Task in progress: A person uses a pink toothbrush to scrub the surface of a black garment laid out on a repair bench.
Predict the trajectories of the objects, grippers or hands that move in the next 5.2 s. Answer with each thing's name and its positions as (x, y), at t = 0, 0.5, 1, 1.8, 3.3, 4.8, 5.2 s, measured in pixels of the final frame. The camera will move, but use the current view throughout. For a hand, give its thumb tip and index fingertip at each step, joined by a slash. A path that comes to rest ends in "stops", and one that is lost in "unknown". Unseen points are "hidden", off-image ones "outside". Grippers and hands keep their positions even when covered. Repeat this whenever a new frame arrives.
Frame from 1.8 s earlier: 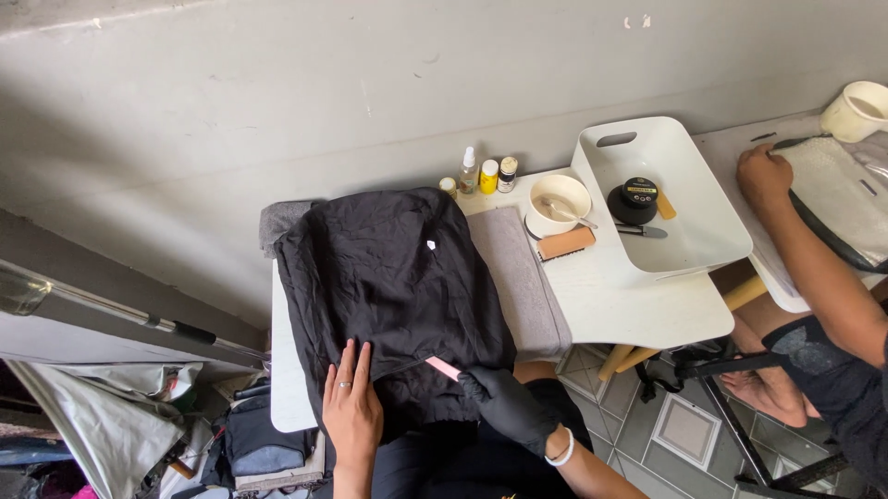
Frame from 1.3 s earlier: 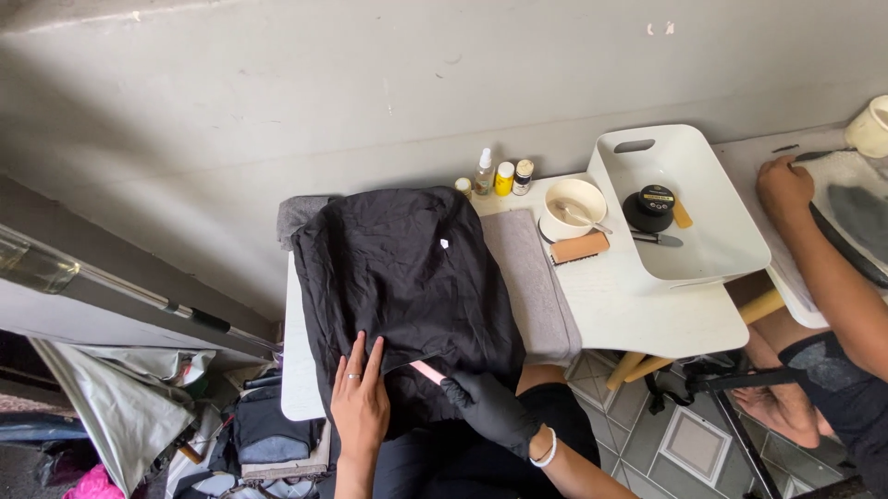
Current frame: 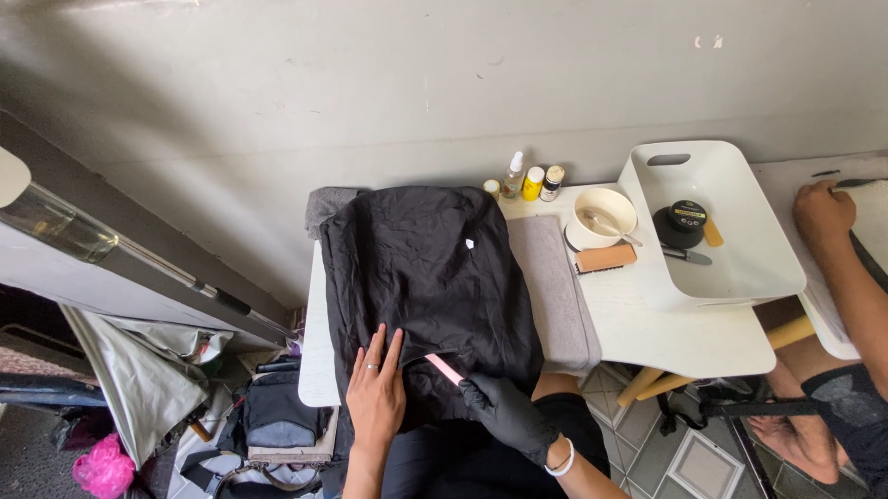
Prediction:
pink toothbrush: (445, 370) (455, 374) (467, 374) (453, 380) (451, 376) (483, 382) (453, 372)
left hand: (392, 364)/(400, 331) (393, 364)/(401, 332) (389, 363)/(399, 330) (396, 367)/(407, 334) (392, 369)/(403, 336) (390, 366)/(394, 333) (401, 372)/(418, 344)
right hand: (461, 385)/(467, 406) (473, 392)/(482, 413) (489, 390)/(501, 413) (472, 396)/(483, 417) (464, 389)/(471, 405) (505, 396)/(498, 394) (459, 378)/(459, 379)

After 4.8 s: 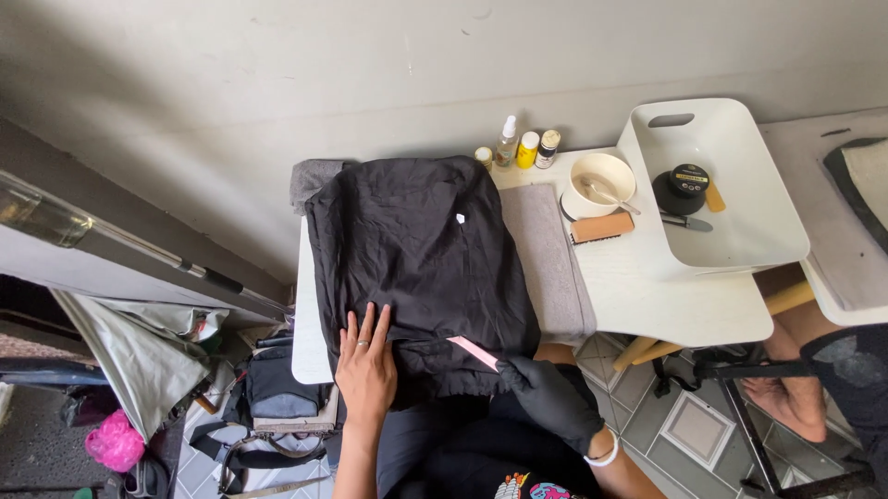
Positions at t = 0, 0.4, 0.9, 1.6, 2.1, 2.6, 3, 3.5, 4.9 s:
pink toothbrush: (477, 353) (447, 345) (483, 359) (458, 341) (459, 342) (456, 342) (476, 343) (468, 339) (456, 344)
left hand: (384, 340)/(386, 307) (394, 346)/(410, 318) (380, 341)/(384, 306) (476, 430)/(476, 399) (490, 443)/(491, 414) (402, 358)/(365, 314) (377, 338)/(379, 312) (374, 337)/(381, 310) (390, 338)/(385, 289)
right hand: (500, 368)/(493, 365) (453, 350)/(453, 351) (507, 376)/(516, 387) (465, 348)/(451, 336) (466, 346)/(467, 354) (459, 346)/(464, 361) (493, 357)/(481, 347) (478, 348)/(484, 359) (466, 358)/(480, 372)

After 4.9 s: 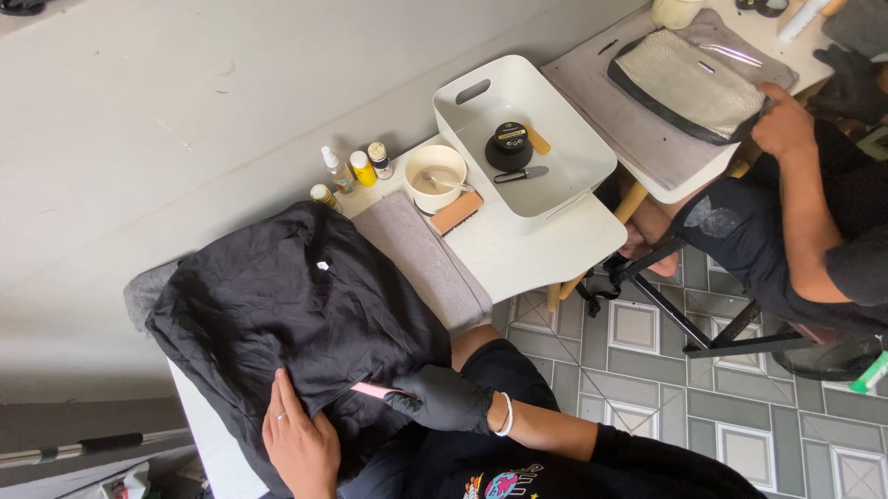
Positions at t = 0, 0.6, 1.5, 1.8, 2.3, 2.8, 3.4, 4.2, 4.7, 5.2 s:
pink toothbrush: (373, 391) (370, 391) (373, 388) (379, 381) (377, 383) (382, 395) (396, 386) (395, 391) (389, 400) (372, 402)
left hand: (310, 417)/(279, 374) (310, 421)/(285, 369) (314, 419)/(298, 368) (315, 421)/(296, 369) (310, 422)/(303, 368) (318, 427)/(305, 373) (311, 426)/(292, 373) (306, 439)/(288, 384) (299, 424)/(276, 390) (316, 415)/(292, 375)
right hand: (388, 399)/(410, 403) (379, 396)/(352, 385) (385, 394)/(397, 398) (390, 385)/(408, 391) (379, 388)/(389, 388) (396, 402)/(399, 405) (421, 392)/(433, 398) (422, 395)/(440, 398) (416, 403)/(412, 402) (389, 406)/(412, 410)

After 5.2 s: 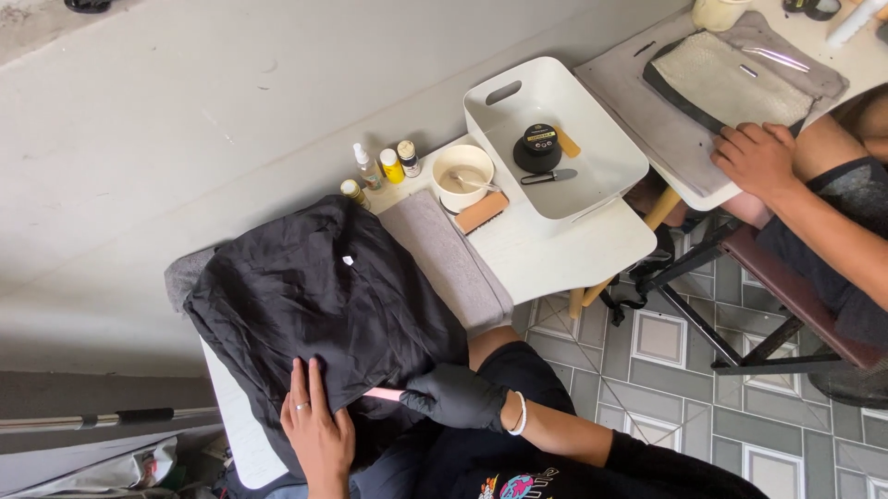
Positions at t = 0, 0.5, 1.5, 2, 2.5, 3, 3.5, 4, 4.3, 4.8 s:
pink toothbrush: (387, 394) (413, 377) (407, 384) (422, 378) (387, 386) (411, 387) (401, 391) (405, 387) (407, 382) (406, 374)
left hand: (332, 402)/(312, 362) (324, 415)/(302, 367) (339, 406)/(322, 370) (323, 413)/(303, 368) (335, 411)/(329, 363) (330, 408)/(313, 365) (330, 412)/(324, 376) (334, 404)/(332, 376) (316, 423)/(322, 381) (325, 415)/(311, 377)
right hand: (403, 399)/(425, 404) (437, 382)/(441, 384) (426, 390)/(435, 398) (450, 384)/(434, 371) (393, 391)/(376, 376) (441, 394)/(457, 401) (422, 401)/(438, 405) (423, 398)/(441, 402) (428, 392)/(421, 388) (417, 380)/(426, 386)

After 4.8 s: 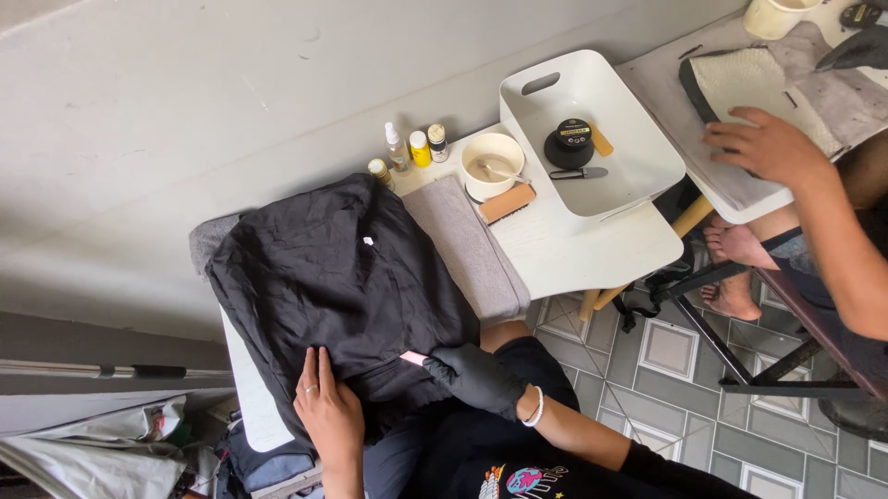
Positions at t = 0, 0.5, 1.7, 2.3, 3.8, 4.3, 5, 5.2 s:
pink toothbrush: (415, 358) (400, 371) (423, 372) (468, 387) (313, 262) (323, 238) (325, 256) (332, 233)
left hand: (332, 389)/(322, 351) (334, 386)/(332, 350) (336, 386)/(329, 350) (301, 401)/(292, 364) (363, 366)/(300, 343) stops
right hand: (426, 364)/(433, 371) (413, 379)/(427, 388) (454, 381)/(466, 397) (509, 383)/(534, 399) (355, 268)/(361, 283) (356, 254)/(367, 266) (359, 263)/(369, 274) (370, 255)/(376, 260)

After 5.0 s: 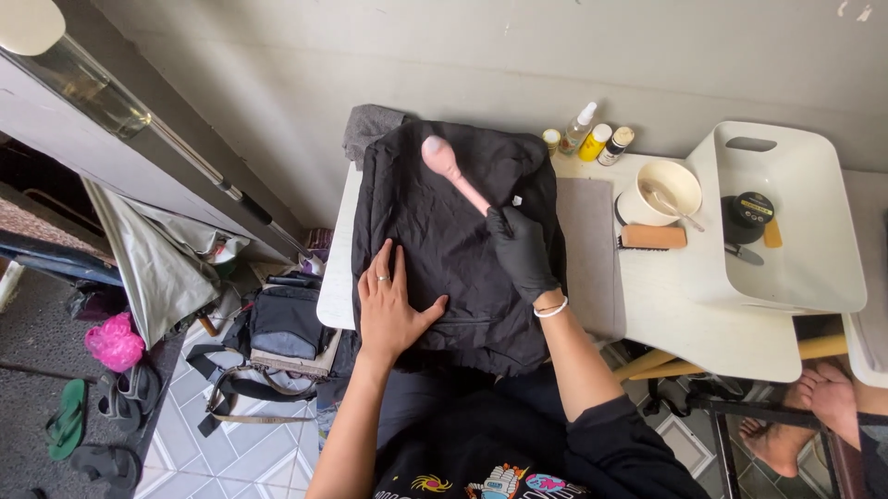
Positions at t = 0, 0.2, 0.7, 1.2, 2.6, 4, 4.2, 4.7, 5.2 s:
pink toothbrush: (465, 187) (493, 171) (557, 193) (540, 224) (520, 292) (549, 291) (555, 288) (549, 268) (507, 279)
right hand: (491, 211)/(491, 225) (515, 209)/(514, 217) (577, 243)/(572, 252) (563, 263)/(561, 274) (553, 315)/(560, 331) (574, 322)/(573, 333) (579, 320)/(578, 328) (557, 309)/(566, 322) (526, 309)/(530, 316)

